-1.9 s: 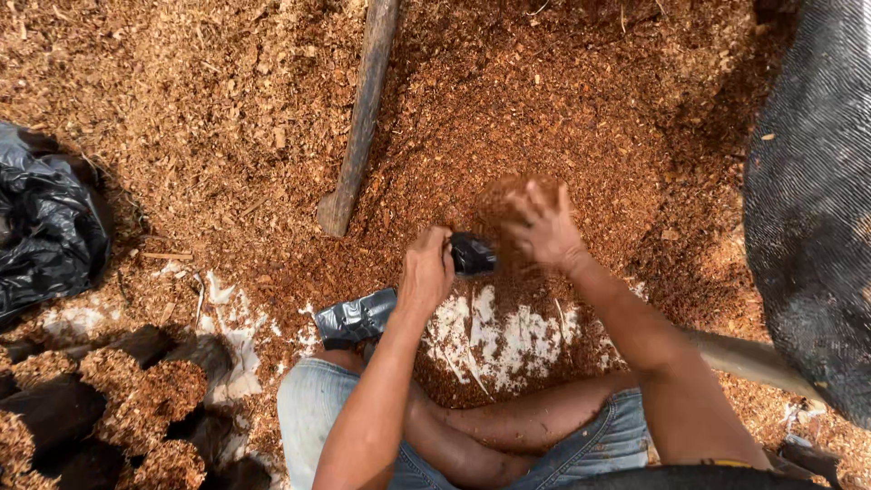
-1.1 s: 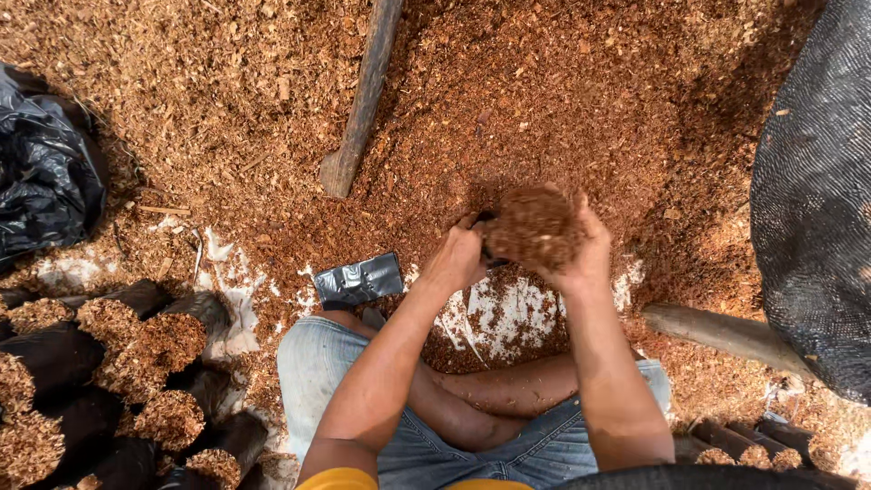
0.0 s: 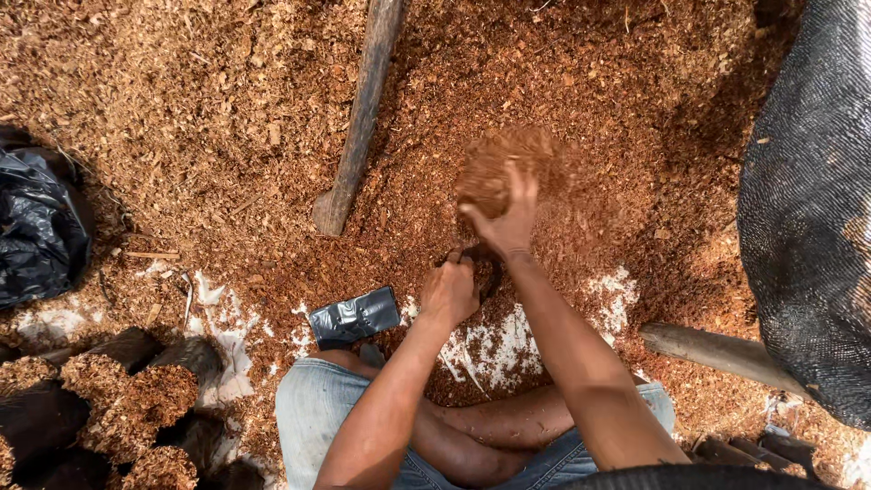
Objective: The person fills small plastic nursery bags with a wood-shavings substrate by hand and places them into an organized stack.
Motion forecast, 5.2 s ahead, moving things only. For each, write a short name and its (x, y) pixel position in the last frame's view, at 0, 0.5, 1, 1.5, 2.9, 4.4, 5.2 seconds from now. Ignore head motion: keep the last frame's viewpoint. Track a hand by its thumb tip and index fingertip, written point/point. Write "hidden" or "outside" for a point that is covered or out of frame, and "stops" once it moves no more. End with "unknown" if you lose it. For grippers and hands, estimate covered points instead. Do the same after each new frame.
small black plastic nursery bag: (480, 269) (481, 283) (472, 277) (481, 282) (472, 286) (475, 310) (265, 364)
left hand: (460, 299)/(467, 280) (454, 300)/(466, 280) (456, 302)/(464, 284) (461, 293)/(462, 289) (462, 292)/(458, 284) (467, 313)/(457, 292) (270, 390)/(252, 353)
right hand: (469, 207)/(513, 172) (529, 220)/(507, 229) (483, 291)/(480, 278) (506, 244)/(474, 215) (442, 255)/(456, 221) (494, 323)/(498, 298) (538, 340)/(536, 333)

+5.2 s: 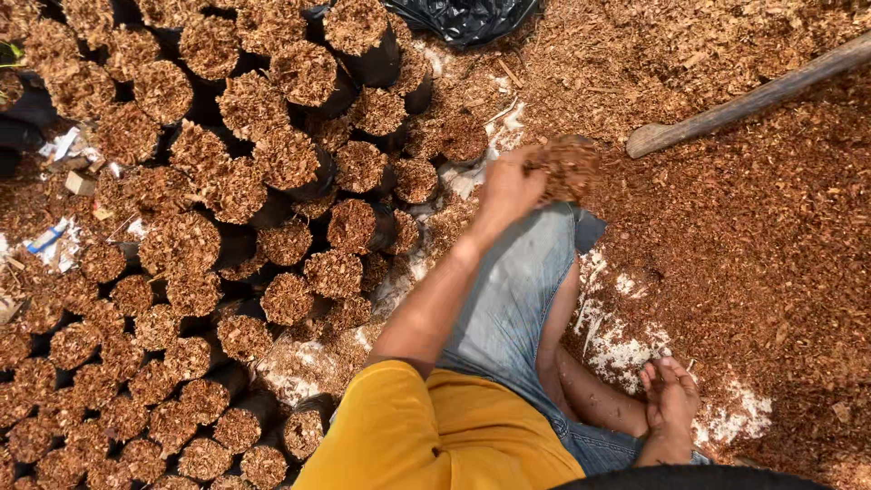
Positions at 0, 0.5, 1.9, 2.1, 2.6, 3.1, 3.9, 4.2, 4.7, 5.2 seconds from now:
small black plastic nursery bag: (562, 171) (464, 191) (456, 193) stops
stack of flat black plastic bags: (588, 230) (588, 230) (576, 223) (573, 225) (628, 268) (652, 306) (642, 268) stops
small black plastic nursery bag: hidden hidden hidden hidden hidden hidden (632, 341) (634, 316) (672, 325) (686, 307)
left hand: (541, 190)/(548, 163) (453, 209)/(437, 208) (575, 220)/(571, 199) (571, 210)/(562, 199) (629, 279)/(635, 261) (622, 283)/(631, 271) (656, 352)/(628, 338) (640, 318)/(627, 317) (650, 305)/(642, 301) (685, 317)/(694, 316)
right hand: (662, 371)/(666, 365) (655, 365)/(659, 361) (623, 220)/(637, 188) (667, 229)/(686, 212) (612, 289)/(636, 286) (699, 361)/(691, 363) (664, 363)/(664, 368) (673, 368)/(680, 377) (688, 357)/(700, 359) (635, 334)/(641, 325)

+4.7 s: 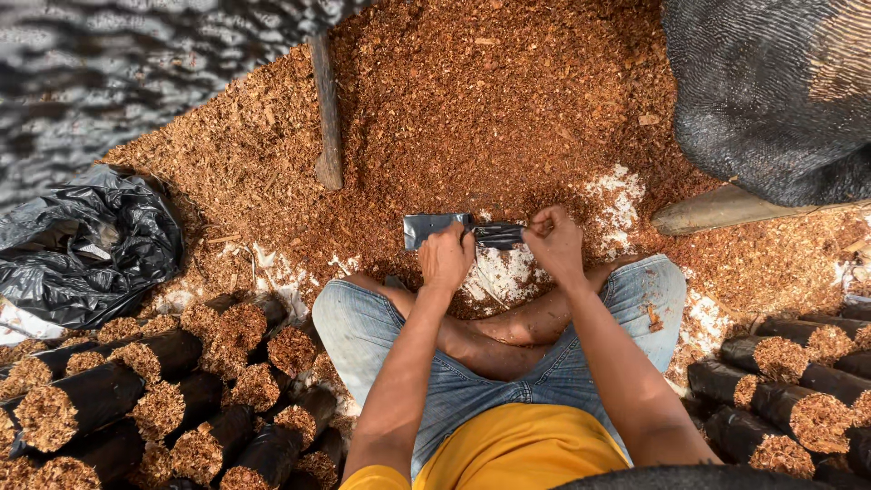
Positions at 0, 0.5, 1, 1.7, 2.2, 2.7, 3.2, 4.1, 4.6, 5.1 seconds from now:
small black plastic nursery bag: (497, 235) (493, 207) (428, 159) (452, 176) (455, 184) (456, 163) (463, 176) (463, 172) (460, 172) (454, 171)
left hand: (469, 245)/(466, 248) (493, 223)/(498, 213) (406, 173)/(402, 175) (444, 202)/(446, 193) (451, 212)/(449, 208) (449, 192)/(451, 174) (452, 198)/(459, 177) (452, 192)/(459, 185) (446, 198)/(455, 184) (441, 199)/(449, 171)
right hand: (530, 237)/(536, 229) (502, 256)/(499, 242) (456, 178)/(452, 153) (480, 101)/(494, 78) (495, 117)/(478, 115) (507, 148)/(543, 119) (456, 140)/(465, 107) (499, 156)/(530, 143) (448, 153)/(468, 125) (481, 166)/(461, 164)

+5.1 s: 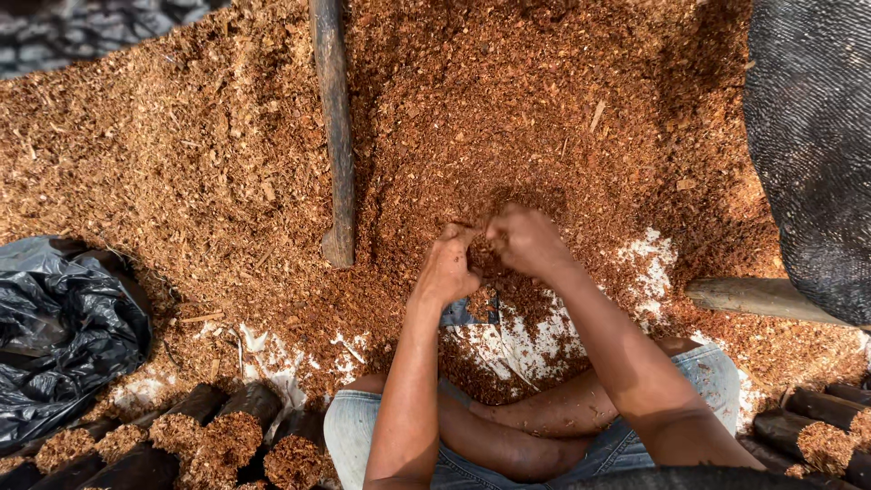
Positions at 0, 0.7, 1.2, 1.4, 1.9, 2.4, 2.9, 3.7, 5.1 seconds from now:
stack of flat black plastic bags: (470, 309) (470, 309) (470, 309) (470, 309) (470, 309) (470, 309) (470, 309) (437, 299) (356, 333)
small black plastic nursery bag: (486, 255) (491, 256) (478, 282) (501, 287) (340, 319) (292, 406) (311, 430) (306, 409) (306, 409)
left hand: (469, 284)/(477, 248) (465, 266)/(469, 237) (487, 282)/(477, 266) (486, 279)/(473, 273) (333, 345)/(341, 329) (275, 396)/(281, 404) (322, 418)/(310, 391) (345, 363)/(326, 343) (514, 341)/(483, 321)
right hand: (512, 243)/(488, 239) (513, 274)/(490, 240) (516, 267)/(514, 247) (557, 293)/(562, 274) (575, 323)/(572, 313) (568, 322)/(567, 312) (526, 349)/(528, 330) (475, 303)/(485, 297) (557, 297)/(551, 310)

